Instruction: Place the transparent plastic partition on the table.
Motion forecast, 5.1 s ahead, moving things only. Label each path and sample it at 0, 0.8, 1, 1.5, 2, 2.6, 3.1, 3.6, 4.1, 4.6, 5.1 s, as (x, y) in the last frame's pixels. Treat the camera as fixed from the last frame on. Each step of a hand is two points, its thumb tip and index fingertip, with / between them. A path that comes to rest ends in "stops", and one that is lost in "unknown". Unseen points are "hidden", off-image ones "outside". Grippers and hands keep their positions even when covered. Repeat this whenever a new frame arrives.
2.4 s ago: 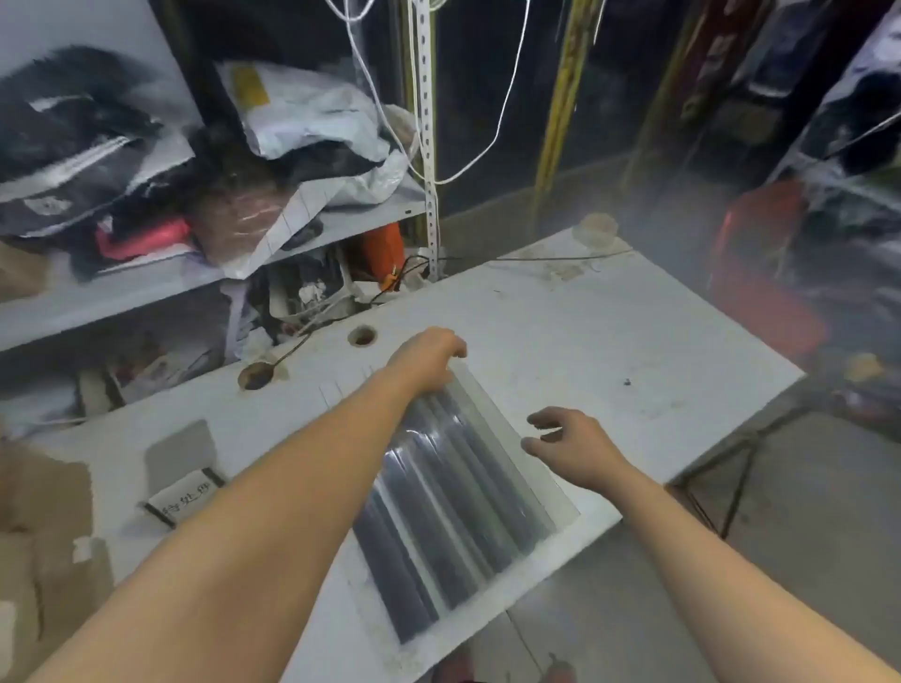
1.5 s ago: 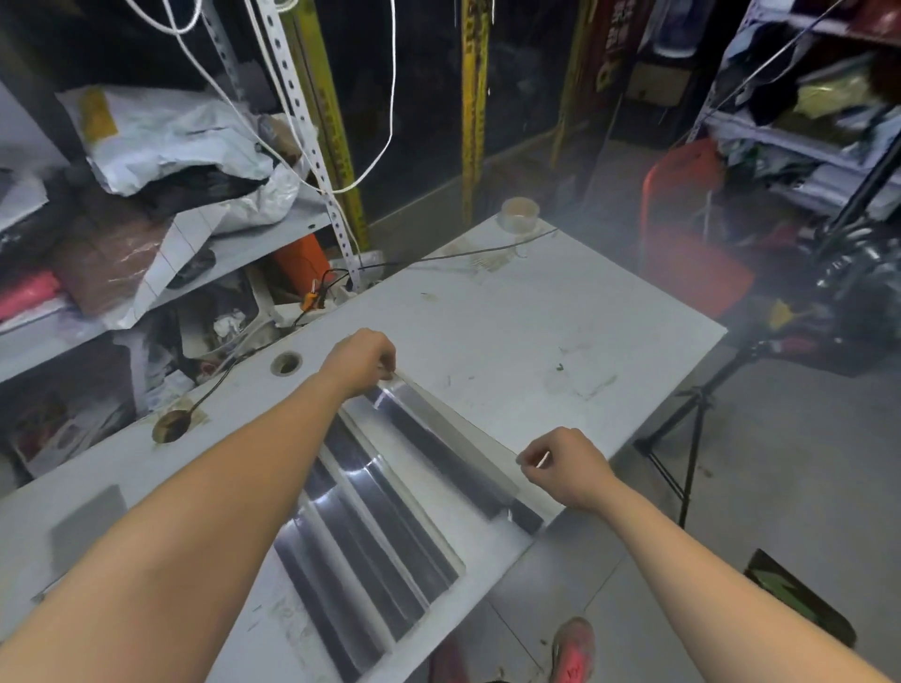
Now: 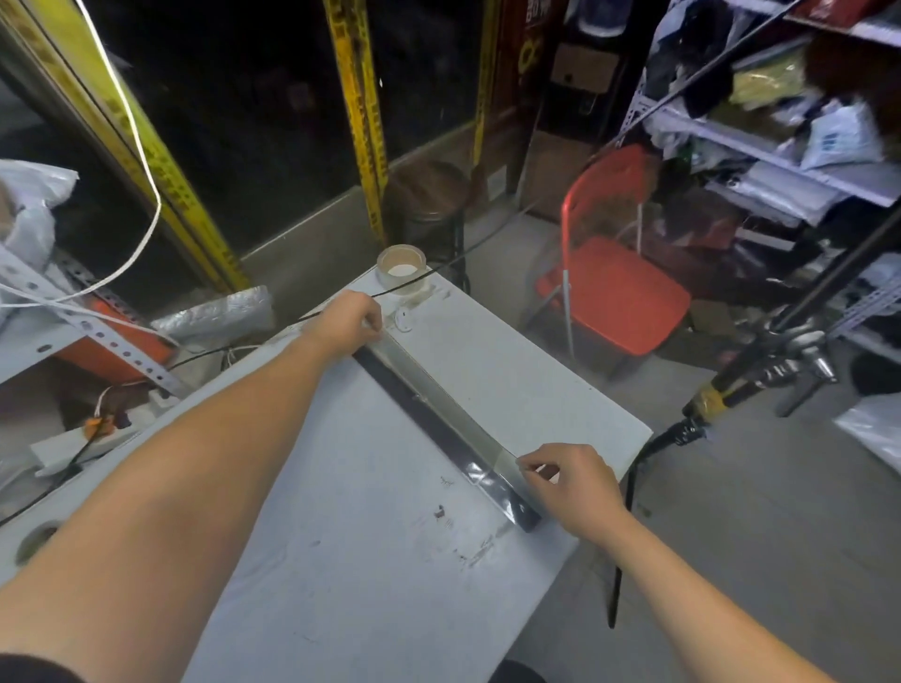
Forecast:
clear plastic partition with black strip: outside outside outside outside outside outside outside outside outside outside (336, 617)
left hand: (371, 333)/(374, 331) (378, 333)/(385, 310) (367, 335)/(361, 309) (264, 487)/(242, 438) outside outside outside outside outside (124, 627)/(127, 618) (238, 491)/(230, 482)
right hand: (531, 471)/(522, 482) (539, 458)/(528, 441) (531, 455)/(525, 421) (474, 512)/(449, 460) outside outside outside outside outside outside outside/(423, 667)

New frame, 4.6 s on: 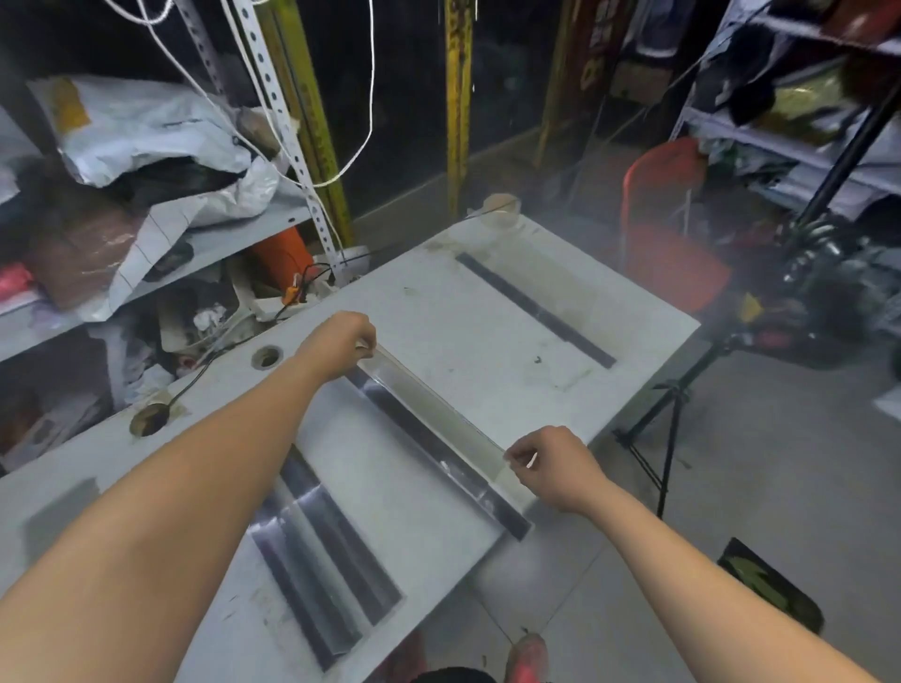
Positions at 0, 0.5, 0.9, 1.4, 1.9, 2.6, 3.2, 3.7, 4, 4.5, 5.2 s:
clear plastic partition with black strip: (439, 437) (487, 377) (486, 348) stops
clear plastic partition with black strip: (342, 532) (342, 532) (342, 532) (342, 532) (342, 532) (342, 532) (342, 532) (342, 532) (342, 532) (342, 532) (349, 490)
left hand: (371, 353)/(372, 348) (427, 297)/(423, 290) (427, 278)/(424, 271) (431, 273)/(430, 266) (432, 276)/(431, 268) (398, 293)/(393, 265) (267, 465)/(232, 448) (228, 549)/(196, 516) (219, 518)/(207, 489) (263, 447)/(282, 429) (277, 409)/(279, 407)
right hand: (515, 461)/(505, 461) (563, 396)/(551, 394) (559, 364)/(546, 369) (555, 370)/(551, 373) (560, 366)/(553, 370) (534, 355)/(529, 331) (429, 423)/(411, 386) (360, 483)/(346, 447) (335, 503)/(332, 469) (346, 528)/(346, 499) (407, 510)/(395, 514)

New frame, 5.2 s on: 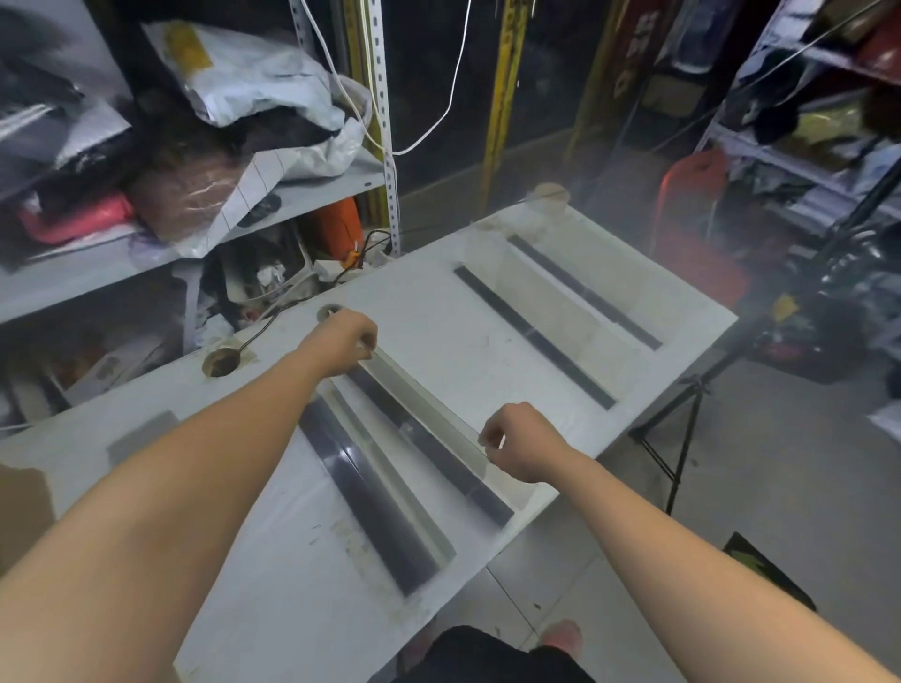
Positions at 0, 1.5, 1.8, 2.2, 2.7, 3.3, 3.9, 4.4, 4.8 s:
clear plastic partition with black strip: (429, 434) (477, 372) (481, 374) (466, 372) stops
clear plastic partition with black strip: (373, 486) (373, 486) (373, 486) (373, 486) (373, 486) (373, 486) (373, 486) (369, 479) (372, 465)
left hand: (367, 352)/(370, 350) (424, 288)/(426, 280) (425, 290)/(429, 268) (402, 300)/(396, 280) (318, 330)/(297, 306) (298, 469)/(270, 437) (311, 439)/(323, 411) (298, 402)/(303, 400) (294, 369)/(294, 368)
right hand: (499, 447)/(486, 451) (553, 406)/(550, 414) (544, 406)/(541, 406) (532, 397)/(530, 369) (436, 358)/(425, 325) (410, 441)/(391, 404) (415, 494)/(409, 460) (410, 494)/(402, 483) (435, 498)/(429, 493)

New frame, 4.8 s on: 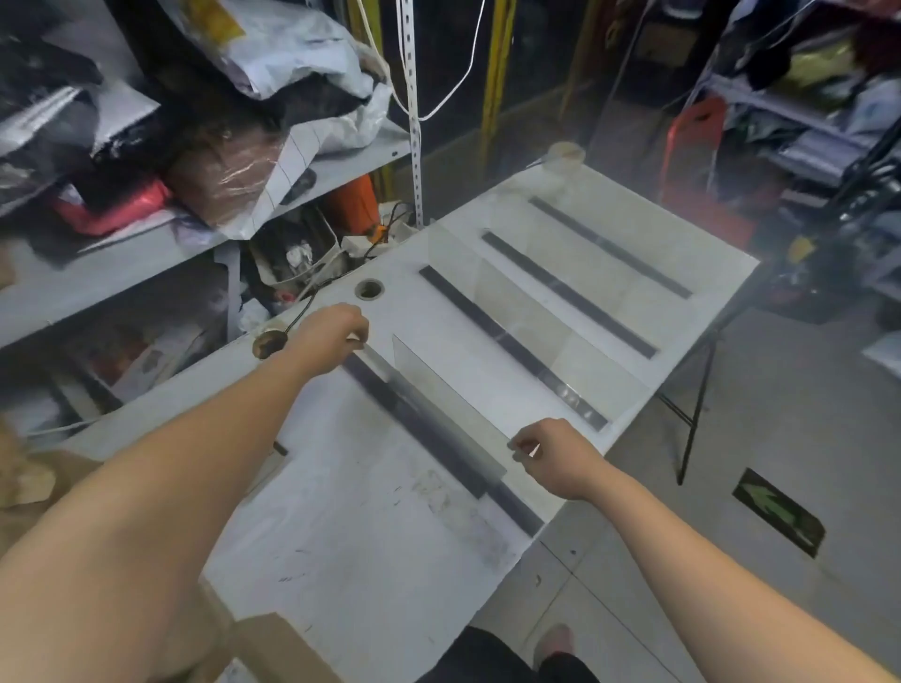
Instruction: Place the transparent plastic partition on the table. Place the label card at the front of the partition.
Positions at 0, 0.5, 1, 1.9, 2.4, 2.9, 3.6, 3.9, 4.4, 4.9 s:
clear plastic partition with black strip: (439, 430) (445, 414) (445, 411) (449, 406) (455, 415) stops
label card reading 待处理: (261, 465) (261, 465) (261, 465) (261, 465) (261, 465) (261, 465) (261, 465) (261, 465) (220, 440) (186, 437)
left hand: (362, 342)/(361, 342) (371, 313)/(370, 309) (371, 309)/(370, 306) (368, 309)/(378, 291) (342, 336)/(354, 298) (280, 460)/(258, 443) (218, 521)/(224, 487) (232, 485)/(238, 469) (192, 456)/(196, 435) (161, 453)/(162, 434)
right hand: (521, 449)/(511, 447) (529, 446)/(510, 444) (532, 448)/(508, 438) (534, 445)/(516, 428) (517, 439)/(512, 409) (490, 402)/(474, 378) (354, 455)/(323, 435) (319, 449)/(299, 435) (284, 438)/(265, 428) (260, 437)/(254, 442)

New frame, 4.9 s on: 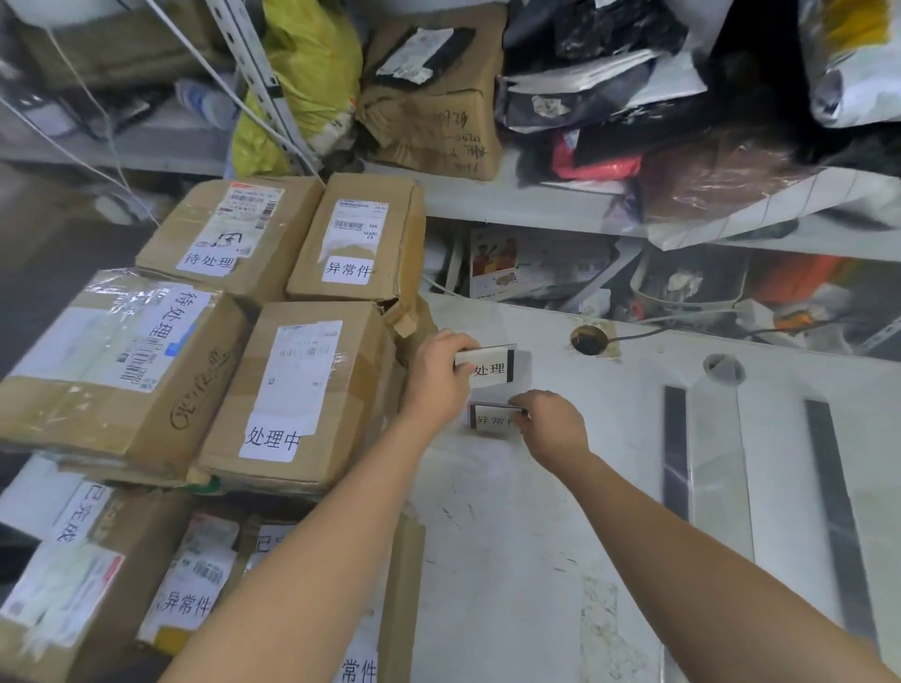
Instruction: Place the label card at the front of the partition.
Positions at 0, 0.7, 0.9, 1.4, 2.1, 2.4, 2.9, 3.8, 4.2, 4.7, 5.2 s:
label card reading 待处理: (484, 366) (577, 337) (594, 348) (613, 379) (623, 382) stops
label card reading 异常件: (497, 418) (691, 403) (763, 404) (810, 406) (875, 448) outside outside outside outside outside outside
left hand: (465, 365)/(477, 353) (576, 337)/(582, 316) (595, 350)/(603, 331) (608, 373)/(615, 361) (637, 367)/(637, 359) (734, 360)/(731, 347) outside outside outside outside outside/(711, 613)
right hand: (520, 409)/(513, 406) (726, 400)/(711, 398) (809, 402)/(793, 397) (865, 408)/(852, 393) outside outside outside outside outside outside outside

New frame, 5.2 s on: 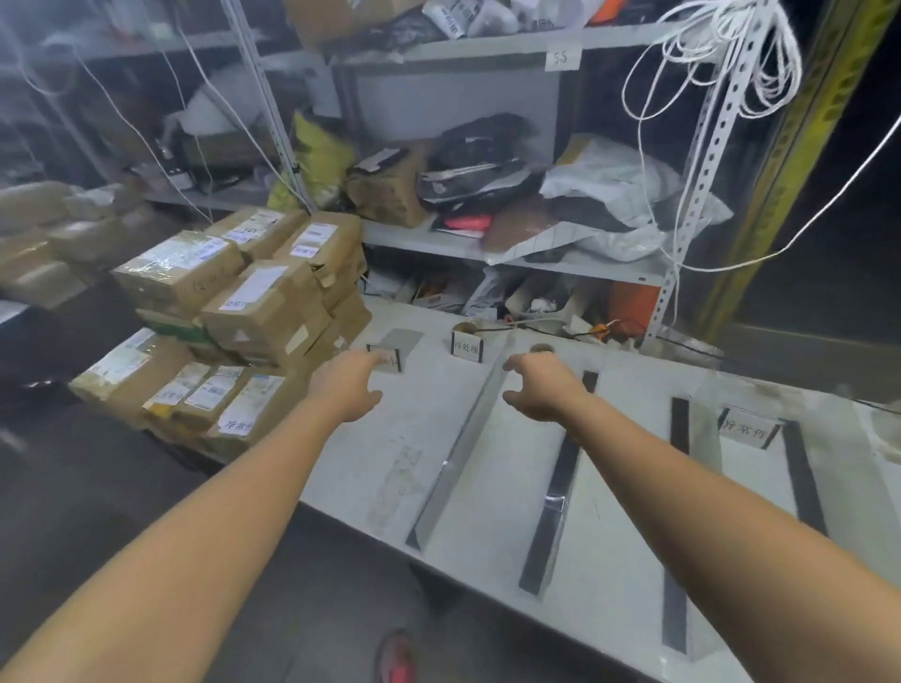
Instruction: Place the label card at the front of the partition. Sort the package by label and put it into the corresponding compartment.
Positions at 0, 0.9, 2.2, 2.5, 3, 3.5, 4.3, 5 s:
label card reading 处理中: (384, 358) (387, 361) (521, 350) (560, 351) (557, 345) (560, 362) (556, 364) hidden
label card reading 已完成: hidden hidden hidden (600, 356) (643, 366) (633, 380) (628, 385) (610, 398)
left hand: (381, 390)/(382, 357) (361, 352)/(371, 346) (502, 330)/(507, 319) (544, 328)/(549, 324) (544, 327)/(549, 327) (548, 348)/(552, 347) (552, 351)/(551, 343) (386, 348)/(391, 316)
right hand: (504, 391)/(504, 364) (406, 363)/(410, 355) (549, 357)/(555, 359) (622, 366)/(628, 370) (672, 373)/(670, 372) (658, 396)/(660, 391) (641, 388)/(652, 378) (507, 383)/(509, 354)

